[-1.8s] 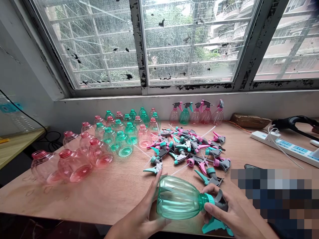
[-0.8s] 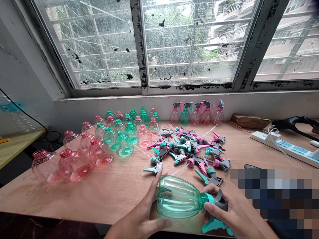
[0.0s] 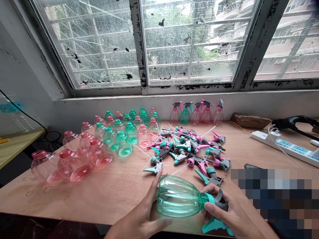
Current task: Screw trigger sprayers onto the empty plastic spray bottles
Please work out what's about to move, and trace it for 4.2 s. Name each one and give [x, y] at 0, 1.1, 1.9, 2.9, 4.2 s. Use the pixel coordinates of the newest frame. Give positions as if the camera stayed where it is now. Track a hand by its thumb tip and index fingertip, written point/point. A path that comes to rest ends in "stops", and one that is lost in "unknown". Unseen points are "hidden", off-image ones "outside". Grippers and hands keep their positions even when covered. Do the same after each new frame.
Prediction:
left hand: [168, 221]/[160, 172] [168, 223]/[161, 173] [165, 211]/[160, 172] [169, 221]/[159, 171] [169, 224]/[159, 171]

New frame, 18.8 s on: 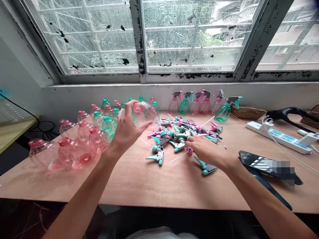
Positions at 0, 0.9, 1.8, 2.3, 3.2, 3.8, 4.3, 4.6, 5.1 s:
pink translucent bottle: [145, 114] [173, 173] [181, 175] [183, 189] [177, 179] [176, 178] [177, 177] [178, 179] [178, 180]
pink and grey trigger sprayer: [196, 151] [223, 162] [245, 166] [231, 201] [213, 184] [212, 185] [212, 187] stops
left hand: [153, 126]/[141, 106] [178, 189]/[171, 157] [176, 188]/[175, 159] [170, 198]/[176, 171] [174, 200]/[166, 160] [171, 196]/[163, 157] [172, 203]/[157, 155] [171, 198]/[161, 159] [171, 201]/[162, 160]
right hand: [198, 149]/[189, 152] [218, 159]/[225, 154] [244, 173]/[225, 154] [217, 197]/[208, 166] [203, 179]/[199, 163] [204, 180]/[198, 165] [201, 188]/[197, 176] [201, 183]/[201, 177] [201, 184]/[200, 183]

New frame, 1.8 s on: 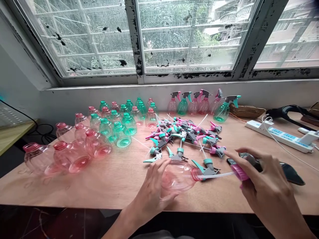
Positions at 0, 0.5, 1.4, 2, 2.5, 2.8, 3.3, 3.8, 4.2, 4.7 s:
pink translucent bottle: [178, 177] [181, 192] [175, 182] [174, 180] [175, 179] [176, 182] stops
pink and grey trigger sprayer: [244, 167] [230, 204] [212, 186] [211, 187] [211, 188] stops
left hand: [174, 191]/[172, 161] [168, 201]/[173, 174] [172, 203]/[164, 162] [169, 200]/[160, 159] [170, 207]/[155, 157] [168, 202]/[159, 160] [168, 205]/[160, 162] [169, 208]/[158, 161] [169, 207]/[158, 160] [169, 205]/[159, 159]
right hand: [243, 174]/[223, 155] [216, 200]/[206, 167] [202, 181]/[197, 164] [202, 182]/[197, 166] [199, 190]/[196, 178] [200, 186]/[199, 179] [199, 186]/[199, 185] stops

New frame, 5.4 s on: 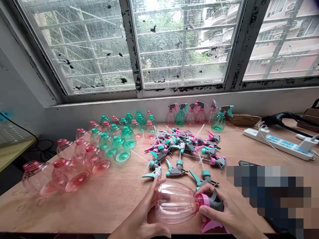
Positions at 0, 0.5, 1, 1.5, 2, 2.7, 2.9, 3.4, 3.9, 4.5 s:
left hand: [171, 234]/[158, 175] [169, 228]/[158, 174] [167, 230]/[158, 176] [169, 225]/[157, 174] [169, 227]/[156, 174] [168, 228]/[158, 176] [167, 221]/[156, 174] [168, 224]/[156, 174] [168, 225]/[158, 176] [170, 232]/[157, 175]

